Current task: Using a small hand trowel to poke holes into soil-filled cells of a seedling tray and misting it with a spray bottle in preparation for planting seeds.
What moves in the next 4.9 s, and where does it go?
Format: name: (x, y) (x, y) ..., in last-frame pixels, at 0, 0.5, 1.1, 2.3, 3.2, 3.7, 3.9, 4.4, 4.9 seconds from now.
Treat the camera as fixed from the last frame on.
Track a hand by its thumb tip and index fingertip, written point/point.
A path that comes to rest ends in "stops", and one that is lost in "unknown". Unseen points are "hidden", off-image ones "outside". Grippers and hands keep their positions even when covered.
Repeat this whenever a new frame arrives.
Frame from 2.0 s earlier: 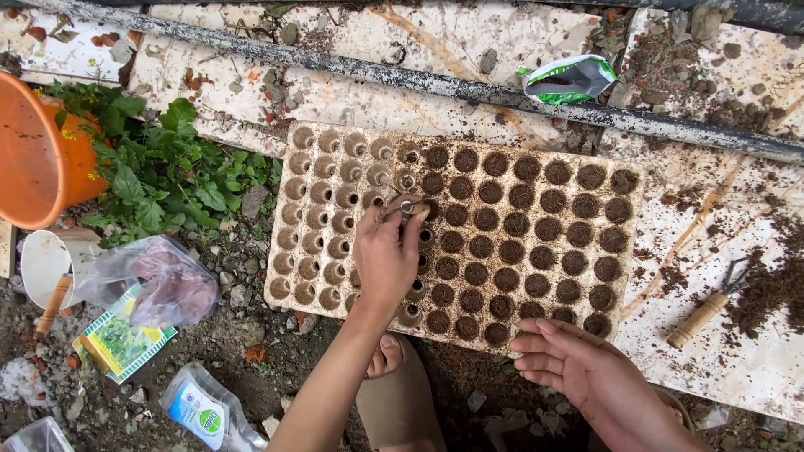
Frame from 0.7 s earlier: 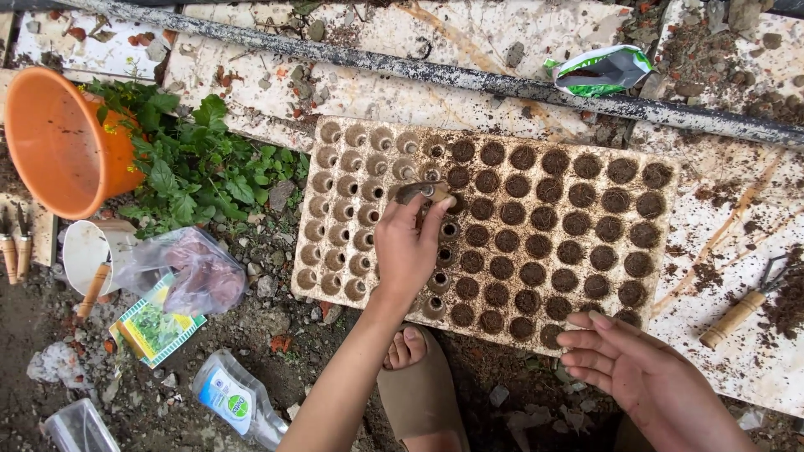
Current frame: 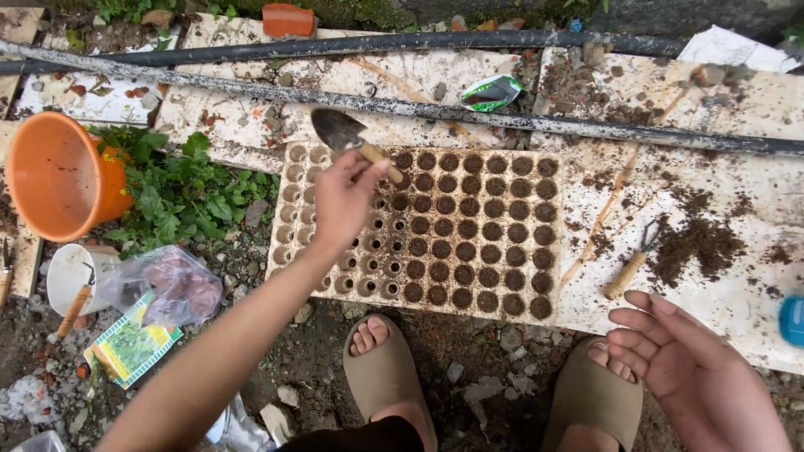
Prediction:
small hand trowel with wooden handle: (357, 144) (614, 273) (676, 270) (537, 30) (490, 48) (501, 42) (496, 39) (509, 48) (528, 31)
open green and white seed packet: (491, 93) (491, 93) (491, 93) (501, 96) (466, 111) (484, 102) (482, 102) (488, 97) (489, 102)
left hand: (386, 166)/(392, 173) (616, 316)/(611, 322) (678, 293)/(682, 278) (481, 89)/(485, 95) (453, 95)/(449, 92) (463, 84)/(467, 85) (463, 79)/(467, 82) (472, 80)/(471, 81) (480, 98)/(477, 96)
right hand: (651, 312)/(618, 305) (633, 327)/(597, 321) (685, 280)/(661, 279) (533, 36)/(530, 57) (493, 50)/(491, 74) (499, 37)/(507, 56) (501, 41)/(501, 64) (511, 51)/(510, 74) (507, 72)/(518, 68)

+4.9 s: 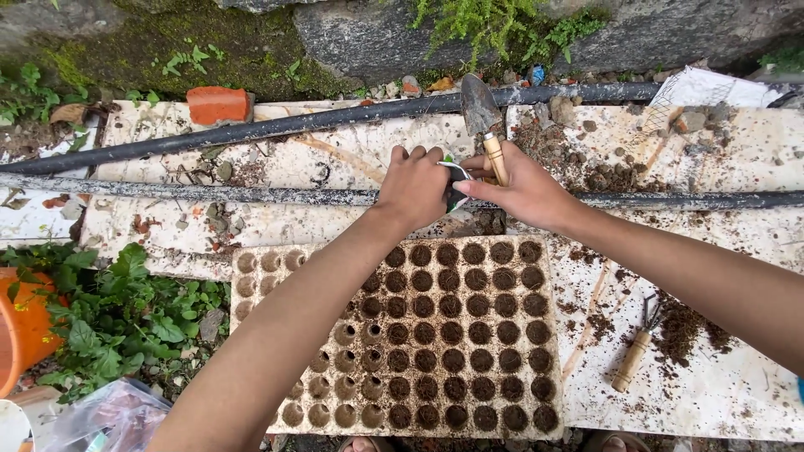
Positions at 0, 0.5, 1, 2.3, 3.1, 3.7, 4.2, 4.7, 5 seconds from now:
small hand trowel with wooden handle: (487, 136) (483, 134) (485, 135) (555, 230) (787, 427) outside outside (787, 383) (765, 383)
small hand rake with wooden handle: (638, 344) (638, 344) (638, 344) (638, 344) (638, 344) (647, 341) (649, 330) (652, 338) (702, 338)
left hand: (443, 196)/(439, 190) (437, 193)/(435, 191) (439, 199)/(437, 198) (350, 321)/(360, 319) (438, 330)/(447, 318) (710, 405)/(666, 382) (702, 375)/(670, 362) (708, 374)/(678, 364) (752, 372)/(728, 366)
right hand: (469, 188)/(482, 174) (470, 191)/(478, 167) (466, 194)/(472, 165) (533, 275)/(527, 283) (786, 428)/(740, 446) outside outside/(794, 408) (786, 408)/(767, 418) (772, 403)/(747, 402)

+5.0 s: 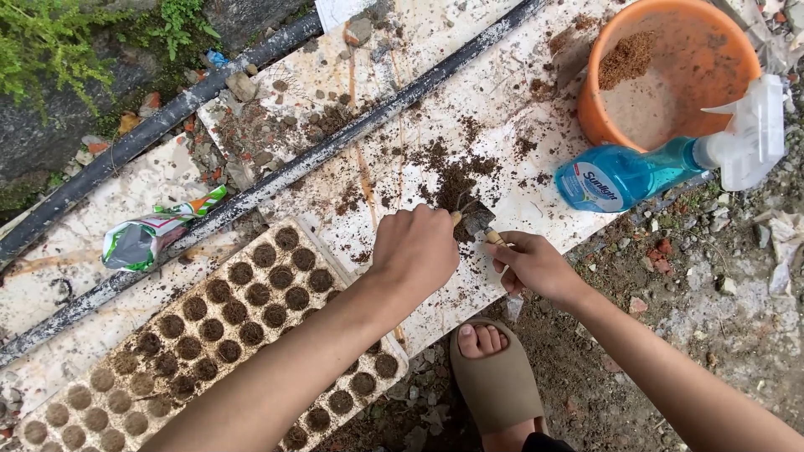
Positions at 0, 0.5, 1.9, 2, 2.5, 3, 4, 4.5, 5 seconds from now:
small hand trowel with wooden handle: (489, 234) (481, 234) (385, 276) (318, 326) outside outside outside outside outside
small hand rake with wooden handle: (455, 218) (434, 216) (448, 238) stops
left hand: (441, 247)/(437, 248) (424, 243)/(422, 231) (356, 316)/(361, 301) (294, 357)/(318, 336) outside outside (118, 447)/(123, 451) outside outside
right hand: (496, 248)/(488, 255) (484, 248)/(477, 258) (377, 298)/(377, 297) (309, 343)/(315, 337) outside (355, 407)/(348, 407) (357, 393)/(349, 394) unknown

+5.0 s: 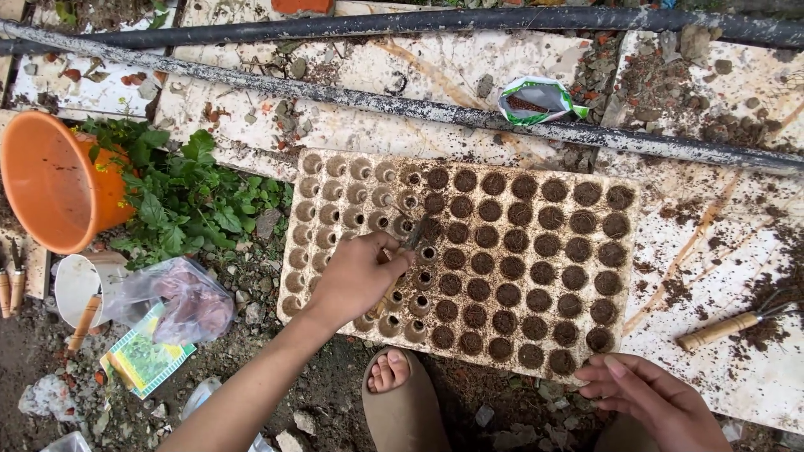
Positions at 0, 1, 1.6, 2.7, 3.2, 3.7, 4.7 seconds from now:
small hand trowel with wooden handle: (407, 254) (403, 226) (412, 220) (415, 222) (413, 223) (446, 234) (426, 210)
left hand: (411, 259)/(410, 264) (407, 234)/(402, 215) (419, 229)/(415, 211) (415, 229)/(409, 205) (421, 229)/(416, 215) (454, 239)/(446, 229) (408, 231)/(416, 201)

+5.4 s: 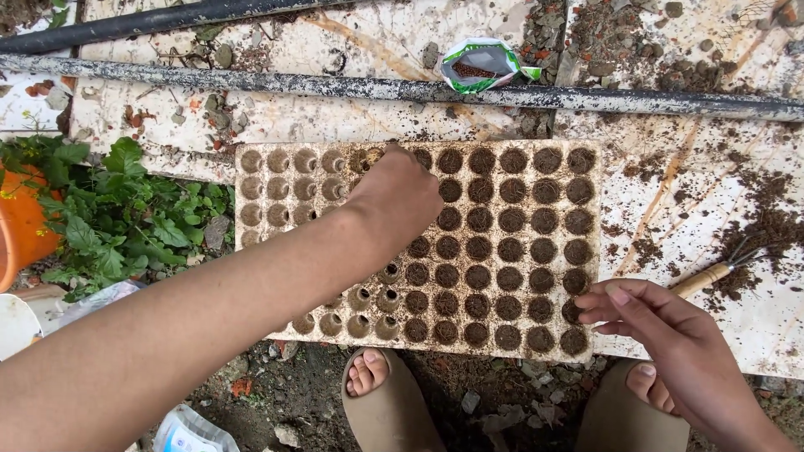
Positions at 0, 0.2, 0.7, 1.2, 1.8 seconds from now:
small hand trowel with wooden handle: (392, 149) (390, 143) (392, 199) (375, 207) (528, 275)
left hand: (372, 221)/(374, 212) (370, 212)/(371, 214) (373, 195)/(378, 196) (363, 207)/(375, 212) (523, 277)/(522, 285)
right hand: (614, 292)/(587, 293) (616, 292)/(591, 295) (617, 290)/(592, 295) (628, 291)/(598, 291) (728, 346)/(685, 334)

